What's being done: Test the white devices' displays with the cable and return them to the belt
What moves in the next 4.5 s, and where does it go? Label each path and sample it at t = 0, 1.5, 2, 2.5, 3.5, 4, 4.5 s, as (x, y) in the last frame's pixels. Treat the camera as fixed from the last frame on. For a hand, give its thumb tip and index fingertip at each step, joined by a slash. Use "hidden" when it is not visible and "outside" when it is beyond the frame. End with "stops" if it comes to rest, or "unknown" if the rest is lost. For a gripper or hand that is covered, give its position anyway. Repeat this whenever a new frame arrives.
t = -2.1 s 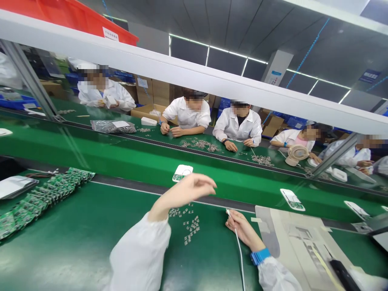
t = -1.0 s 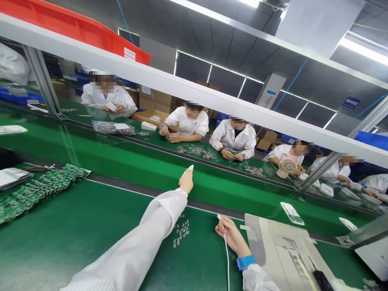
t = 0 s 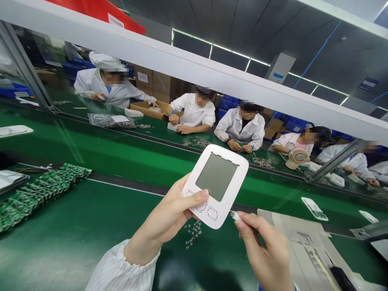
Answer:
white test cable: (236, 217) (255, 231) (251, 234) (250, 232) hidden hidden (303, 261)
white display device: (215, 185) (234, 199) (236, 202) (235, 201) (187, 173) (196, 179) (222, 194)
left hand: (213, 192)/(212, 176) (232, 210)/(227, 193) (235, 215)/(230, 201) (235, 215)/(231, 201) (195, 177)/(190, 172) (210, 186)/(204, 179) (278, 232)/(286, 258)
right hand: (240, 223)/(235, 221) (254, 230)/(249, 230) (249, 233)/(245, 239) (248, 233)/(240, 230) unknown

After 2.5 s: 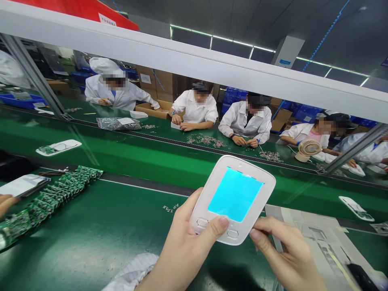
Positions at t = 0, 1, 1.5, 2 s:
white test cable: (252, 230) hidden hidden (312, 262)
white display device: (233, 200) (192, 170) (200, 175) (221, 192)
left hand: (234, 214)/(231, 198) (200, 174)/(195, 169) (214, 182)/(209, 176) (284, 230)/(294, 257)

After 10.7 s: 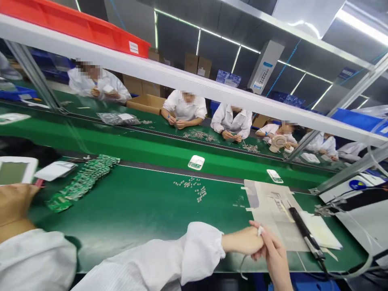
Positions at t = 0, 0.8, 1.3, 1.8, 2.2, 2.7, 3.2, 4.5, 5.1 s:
white test cable: (260, 232) (243, 210) (256, 202) (275, 190) (242, 191) (245, 189) (245, 188) (261, 192) (258, 195)
white display device: (196, 162) (209, 160) (212, 158) (225, 158) (230, 174) (236, 173) (235, 172) (247, 175) (245, 178)
left hand: (265, 245)/(264, 256) (211, 167)/(209, 164) (216, 164)/(213, 160) (220, 163)/(220, 158) (225, 182)/(220, 176) (231, 181)/(223, 173) (231, 179)/(224, 174) (244, 185)/(241, 183) (243, 184)/(237, 183)
right hand: (261, 233)/(255, 225) (243, 191)/(240, 192) unknown

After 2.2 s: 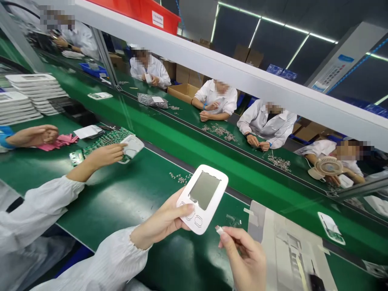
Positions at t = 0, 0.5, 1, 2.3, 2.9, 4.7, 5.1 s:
white test cable: (219, 230) (227, 228) (228, 226) (251, 249) (245, 248) hidden (243, 246)
white display device: (202, 198) (217, 199) (218, 197) (231, 213) (231, 213) (217, 172) (217, 172)
white display device: (130, 148) (130, 148) (130, 148) (130, 148) (130, 148) (143, 166) (152, 163)
left hand: (197, 206)/(201, 191) (208, 206)/(210, 188) (210, 204)/(209, 190) (222, 226)/(220, 217) (223, 222)/(217, 213) (146, 175)/(142, 170) (147, 166)/(153, 164)
right hand: (222, 233)/(218, 235) (230, 230)/(225, 235) (232, 229)/(226, 233) (244, 248)/(242, 244) (244, 250)/(238, 245) unknown

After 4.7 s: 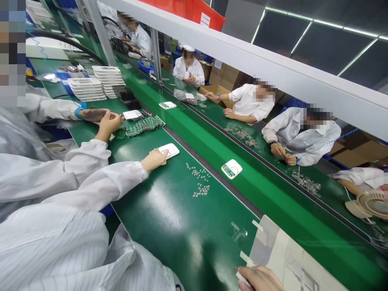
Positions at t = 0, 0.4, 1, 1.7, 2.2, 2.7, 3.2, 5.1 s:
white test cable: hidden (249, 253) (230, 240) (238, 246) (245, 258) (244, 260) (245, 257) hidden
white display device: (167, 151) (175, 150) (220, 208) (226, 212) (234, 220) (234, 220) (232, 215) (235, 229)
left hand: (167, 159)/(166, 154) (171, 150)/(176, 150) (209, 214)/(219, 206) (216, 224)/(225, 209) (219, 233)/(229, 219) (220, 235)/(228, 222) (220, 230)/(226, 216) (220, 241)/(221, 237)

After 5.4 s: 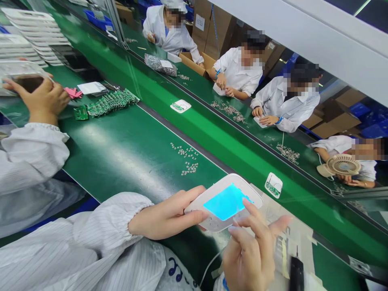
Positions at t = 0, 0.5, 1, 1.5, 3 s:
white test cable: (215, 257) (215, 257) (215, 257) (212, 273) hidden
white display device: (224, 203) (223, 203) (223, 204) (219, 199) (142, 170)
left hand: (209, 215)/(209, 213) (208, 214)/(208, 214) (208, 215)/(206, 214) (206, 208)/(207, 203) (132, 174)/(146, 167)
right hand: (242, 225)/(227, 237) (243, 226)/(228, 235) (243, 224)/(228, 234) (235, 221)/(221, 228) (133, 173)/(135, 175)

